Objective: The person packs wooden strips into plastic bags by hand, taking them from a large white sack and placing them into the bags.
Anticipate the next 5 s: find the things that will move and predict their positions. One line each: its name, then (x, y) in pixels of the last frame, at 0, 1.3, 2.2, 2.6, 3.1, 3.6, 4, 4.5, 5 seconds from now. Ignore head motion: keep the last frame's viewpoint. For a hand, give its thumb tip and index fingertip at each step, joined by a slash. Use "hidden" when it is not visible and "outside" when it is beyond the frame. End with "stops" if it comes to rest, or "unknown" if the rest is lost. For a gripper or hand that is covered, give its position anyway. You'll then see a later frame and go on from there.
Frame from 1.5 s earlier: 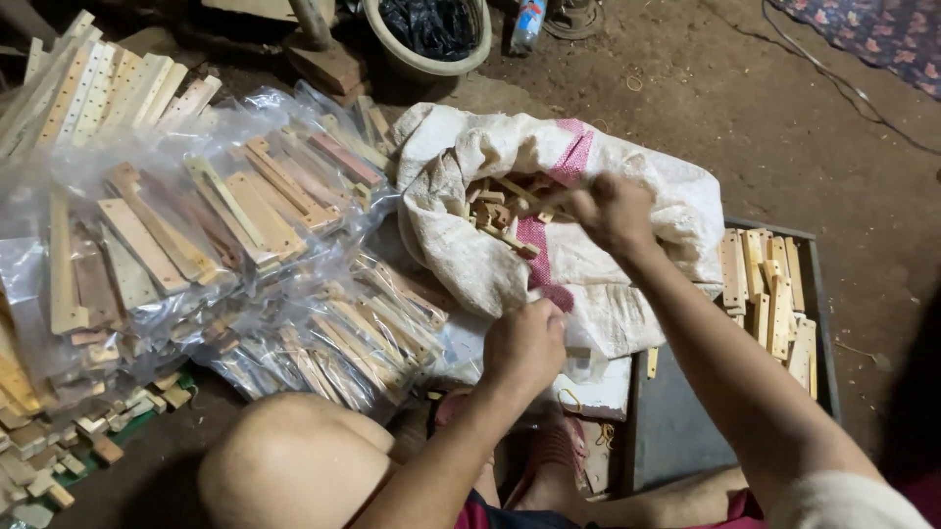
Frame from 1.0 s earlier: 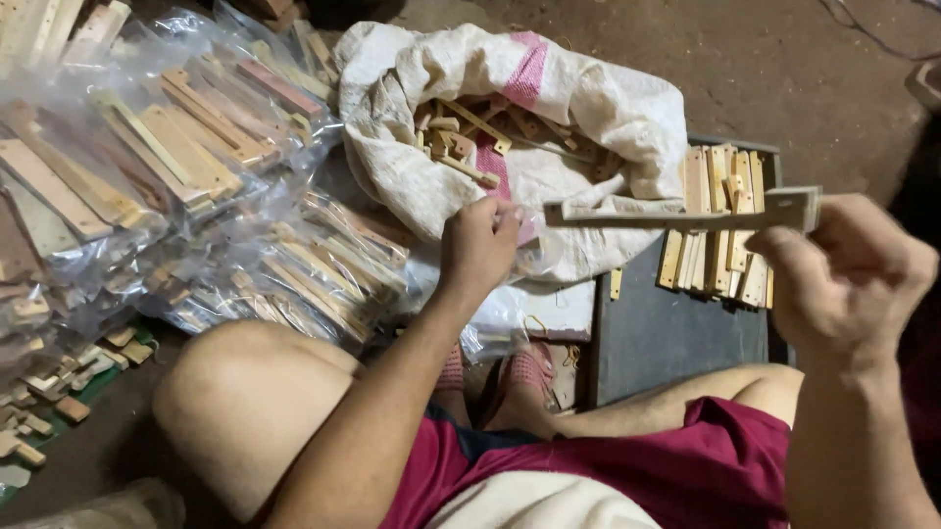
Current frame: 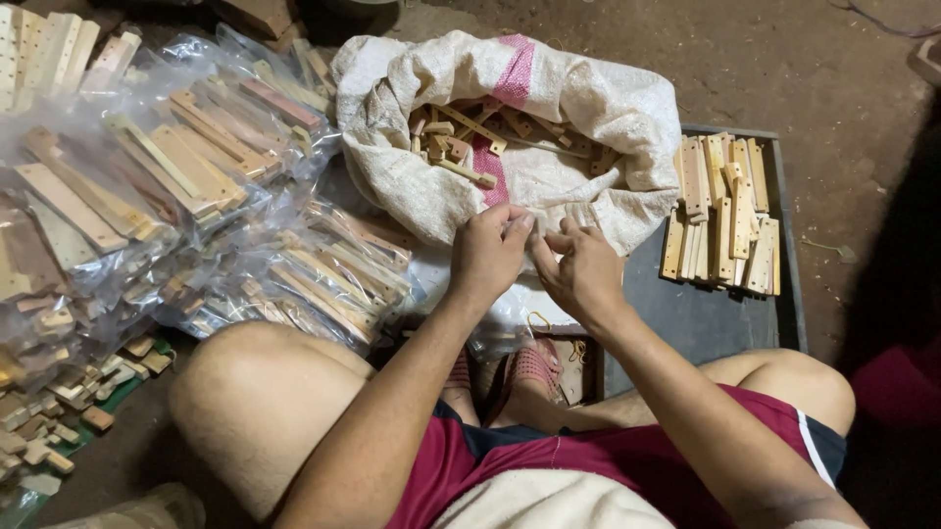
clear plastic bag of wooden strips: (518, 276) (523, 247) (574, 188) (574, 185) (556, 168) (508, 146) (488, 148) (483, 150) (487, 171)
long grayish wooden strip: hidden hidden (556, 202) (555, 202) (533, 189) (514, 169) (500, 171) (493, 176) (503, 191)
left hand: (526, 222)/(533, 222) (527, 179)/(538, 181) (554, 294)/(547, 252) (529, 263)/(525, 218) (516, 251)/(499, 214) (537, 236)/(509, 207) (529, 198)/(510, 185) (520, 206)/(501, 176) (505, 177)/(501, 159)
right hand: (537, 240)/(541, 238) (514, 270)/(551, 200) (663, 163)/(644, 104) (635, 193)/(632, 128) (662, 126)/(647, 119) (627, 124)/(648, 65) (509, 271)/(510, 268) (511, 255)/(516, 255) (499, 277)/(505, 278)

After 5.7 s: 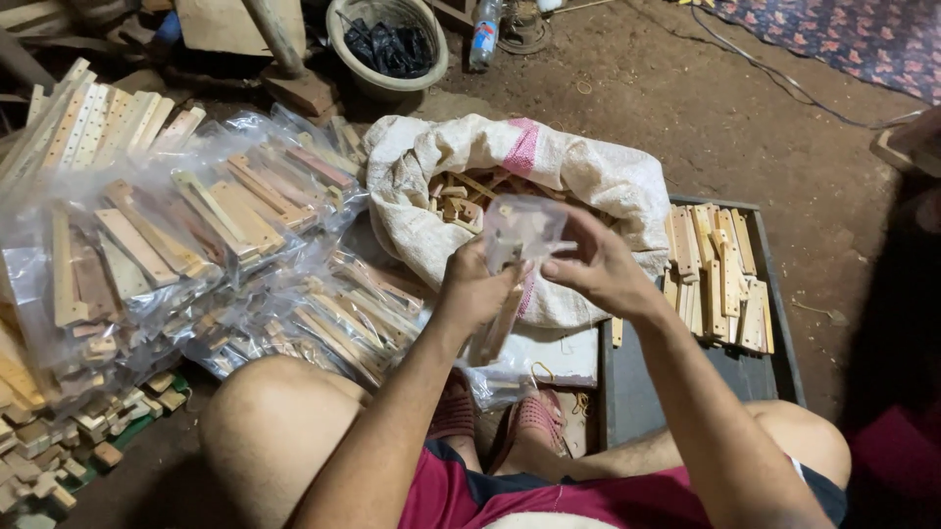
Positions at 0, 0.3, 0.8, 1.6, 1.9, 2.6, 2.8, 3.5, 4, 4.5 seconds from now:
clear plastic bag of wooden strips: (512, 272) (508, 282) (505, 267) (500, 272) (498, 258) (348, 285) (344, 280) (380, 285) stops
empty clear plastic bag: hidden hidden hidden hidden hidden hidden hidden hidden (498, 346) (524, 311)
left hand: (529, 273)/(521, 258) (527, 269)/(515, 253) (504, 228)/(508, 218) (461, 197)/(465, 195) (517, 283)/(505, 274) (374, 303)/(346, 299) (375, 304)/(357, 299) (478, 259)/(463, 246) (493, 259)/(479, 246) (486, 242)/(520, 312)
right hand: (533, 275)/(537, 215) (589, 198)/(587, 184) (504, 352)/(510, 338) (508, 359)/(512, 350) (499, 346)/(505, 332) (369, 322)/(377, 295) (382, 317)/(382, 288) (506, 330)/(517, 332) (520, 337)/(529, 338) (567, 265)/(559, 278)

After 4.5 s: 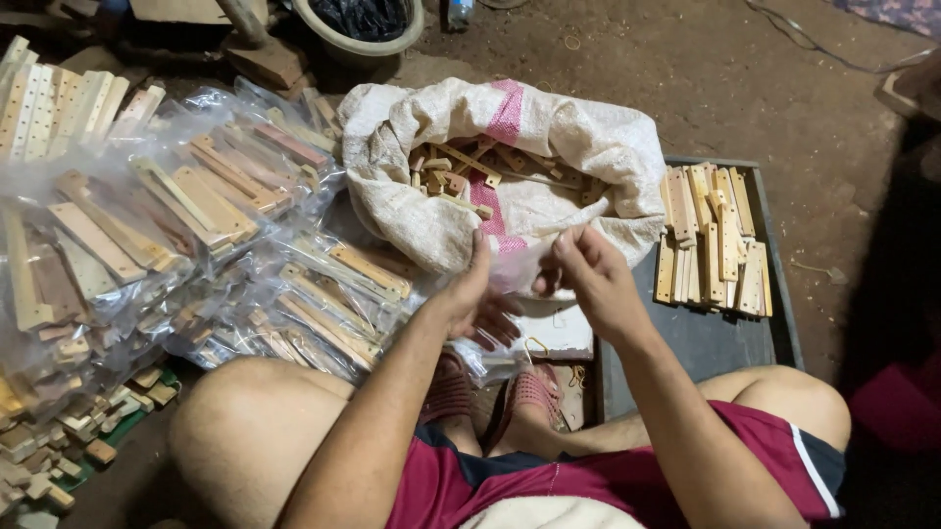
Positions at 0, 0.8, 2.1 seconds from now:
empty clear plastic bag: (515, 294) (561, 252) (553, 279)
left hand: (471, 222)/(513, 292) (529, 287)/(543, 264) (558, 255)/(530, 261)
right hand: (558, 242)/(551, 256) (590, 216)/(585, 218) (584, 251)/(599, 287)

